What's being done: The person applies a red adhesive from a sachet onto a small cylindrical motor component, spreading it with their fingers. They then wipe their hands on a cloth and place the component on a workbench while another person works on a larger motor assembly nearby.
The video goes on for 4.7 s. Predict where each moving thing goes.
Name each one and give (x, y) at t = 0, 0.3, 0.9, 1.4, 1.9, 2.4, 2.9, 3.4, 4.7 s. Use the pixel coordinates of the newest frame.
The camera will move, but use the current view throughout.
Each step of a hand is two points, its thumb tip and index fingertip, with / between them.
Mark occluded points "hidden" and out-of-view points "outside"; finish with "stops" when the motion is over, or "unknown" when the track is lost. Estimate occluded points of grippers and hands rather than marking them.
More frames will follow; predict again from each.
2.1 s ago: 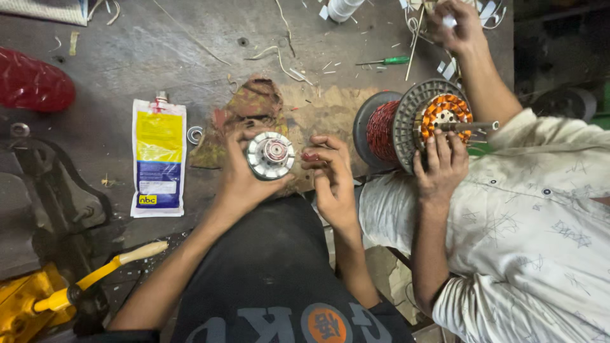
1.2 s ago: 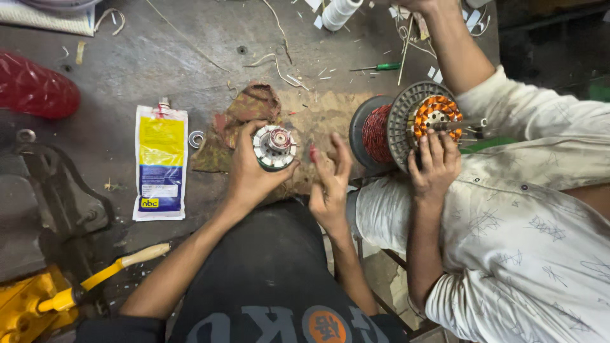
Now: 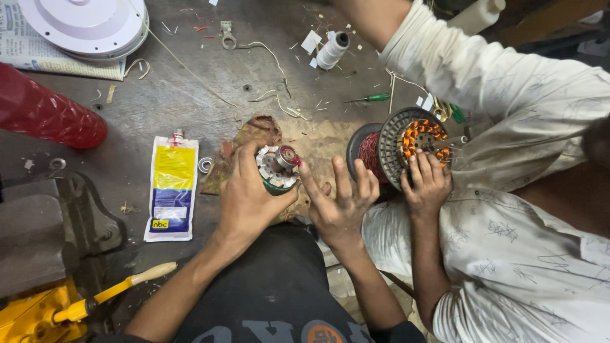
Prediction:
small cylindrical motor stator with shaft and bearing: (277, 169) (281, 173) (292, 189) (289, 186) (290, 187) (289, 187) (287, 193) (287, 199) (295, 221)
left hand: (296, 189)/(259, 142) (300, 195)/(269, 148) (306, 222)/(298, 163) (304, 220)/(293, 159) (303, 221)/(292, 160) (304, 218)/(291, 157) (294, 230)/(291, 165) (295, 235)/(292, 170) (303, 259)/(301, 188)
right hand: (325, 183)/(302, 167) (325, 185)/(315, 164) (314, 231)/(308, 178) (302, 224)/(303, 179) (308, 230)/(303, 176) (296, 212)/(302, 181) (298, 226)/(309, 178) (294, 232)/(297, 197) (302, 272)/(303, 205)

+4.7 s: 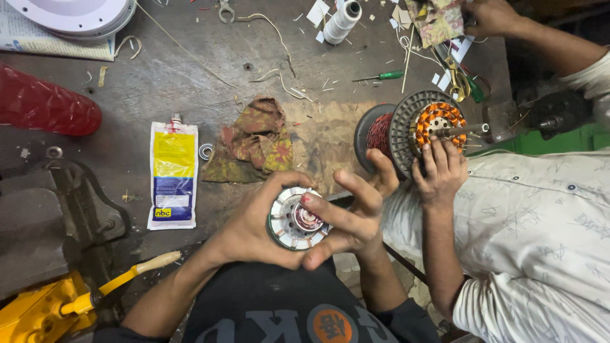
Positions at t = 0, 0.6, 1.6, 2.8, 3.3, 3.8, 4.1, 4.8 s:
small cylindrical motor stator with shaft and bearing: (298, 218) (298, 214) (301, 213) (288, 189) (293, 190) (286, 183) (290, 200) (298, 201)
left hand: (307, 258)/(306, 184) (301, 254)/(310, 181) (308, 254)/(319, 181) (309, 224)/(296, 154) (314, 221)/(291, 153) (306, 215)/(285, 151) (297, 242)/(303, 168) (297, 248)/(318, 177)
right hand: (306, 273)/(308, 203) (314, 267)/(306, 192) (314, 262)/(306, 214) (319, 256)/(319, 186) (350, 165)/(322, 152) (356, 192)/(316, 183) (330, 254)/(329, 187) (323, 254)/(316, 195)

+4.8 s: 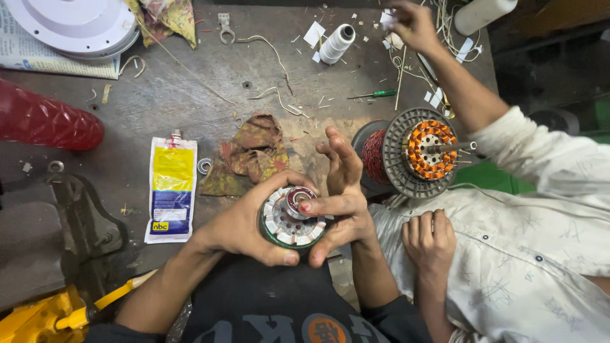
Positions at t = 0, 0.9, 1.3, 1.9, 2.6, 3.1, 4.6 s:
small cylindrical motor stator with shaft and bearing: (293, 217) (254, 162) (245, 163) stops
yellow, blue and white nbc sachet: (172, 190) (172, 190) (172, 190) (179, 193) (185, 203) (184, 195) (203, 189)
left hand: (292, 263)/(313, 193) (280, 174)/(247, 153) (252, 163)/(232, 157) (178, 162)/(168, 152) (177, 183)/(176, 179) (171, 176)/(173, 167) (195, 176)/(197, 166)
right hand: (317, 269)/(310, 211) (281, 176)/(301, 137) (279, 170)/(297, 132) (202, 155)/(205, 112) (184, 161)/(177, 142) (202, 144)/(195, 119) (209, 166)/(212, 131)

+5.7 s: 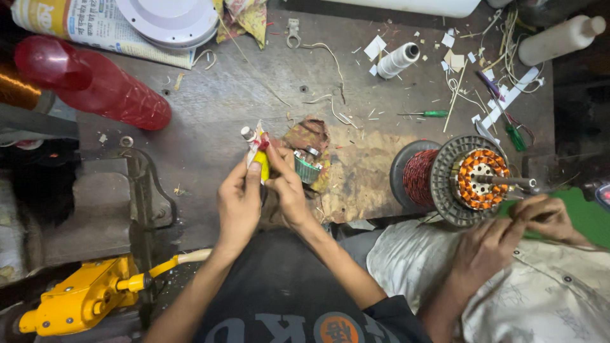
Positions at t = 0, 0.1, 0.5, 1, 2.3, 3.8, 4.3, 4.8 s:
small cylindrical motor stator with shaft and bearing: (306, 167) (306, 167) (306, 167) (306, 167) (286, 183) (304, 211) (302, 203) (306, 207)
yellow, blue and white nbc sachet: (258, 158) (260, 159) (244, 165) (210, 178) stops
left hand: (255, 165)/(259, 152) (258, 165)/(261, 151) (220, 164)/(228, 151) (215, 149)/(192, 132) (310, 203)/(280, 160) (312, 253)/(315, 176) (315, 238)/(311, 177) (319, 244)/(312, 182)
right hand: (269, 183)/(264, 143) (271, 183)/(264, 145) (303, 185)/(285, 159) (348, 186)/(344, 166) (331, 200)/(321, 168) (333, 250)/(315, 192) (327, 234)/(317, 194) (331, 238)/(326, 180)

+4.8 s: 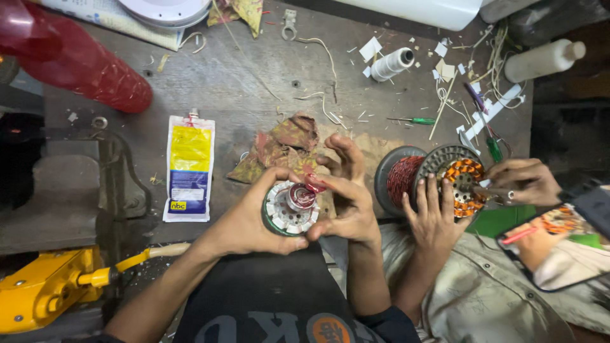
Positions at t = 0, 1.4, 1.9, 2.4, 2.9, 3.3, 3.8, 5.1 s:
small cylindrical motor stator with shaft and bearing: (292, 207) (291, 204) (295, 211) (293, 206) (295, 206) (288, 203) (273, 186) (288, 195)
left hand: (302, 246)/(299, 182) (309, 236)/(287, 175) (306, 245)/(291, 182) (310, 232)/(286, 177) (313, 234)/(286, 179) (307, 223)/(275, 175) (289, 207)/(261, 162) (299, 219)/(283, 172)
right hand: (315, 240)/(314, 180) (329, 253)/(336, 195) (307, 245)/(308, 204) (312, 261)/(318, 217) (309, 247)/(309, 195) (293, 248)/(299, 200) (336, 222)/(318, 177) (346, 222)/(320, 181)

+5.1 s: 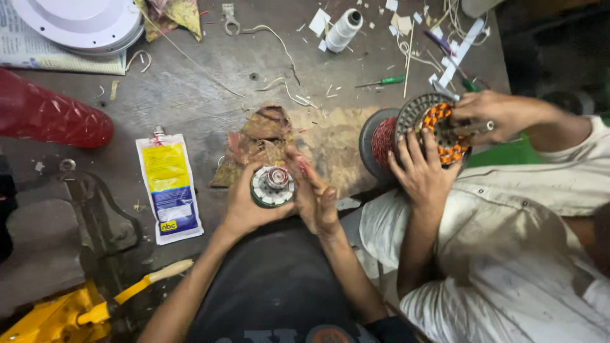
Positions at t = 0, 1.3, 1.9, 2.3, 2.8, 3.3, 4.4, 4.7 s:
small cylindrical motor stator with shaft and bearing: (273, 186) (302, 183) (273, 184) (299, 188) (287, 181) (274, 193) (275, 187) (286, 187)
left hand: (290, 207)/(263, 165) (318, 213)/(308, 160) (284, 208)/(276, 165) (313, 214)/(293, 166) (307, 200)/(270, 162) (289, 213)/(259, 167) (293, 206)/(270, 160) (303, 214)/(287, 159)
right hand: (331, 195)/(296, 162) (329, 218)/(317, 167) (313, 216)/(322, 170) (319, 221)/(310, 175) (294, 212)/(300, 175) (289, 205)/(301, 168) (323, 218)/(310, 179) (307, 226)/(299, 177)

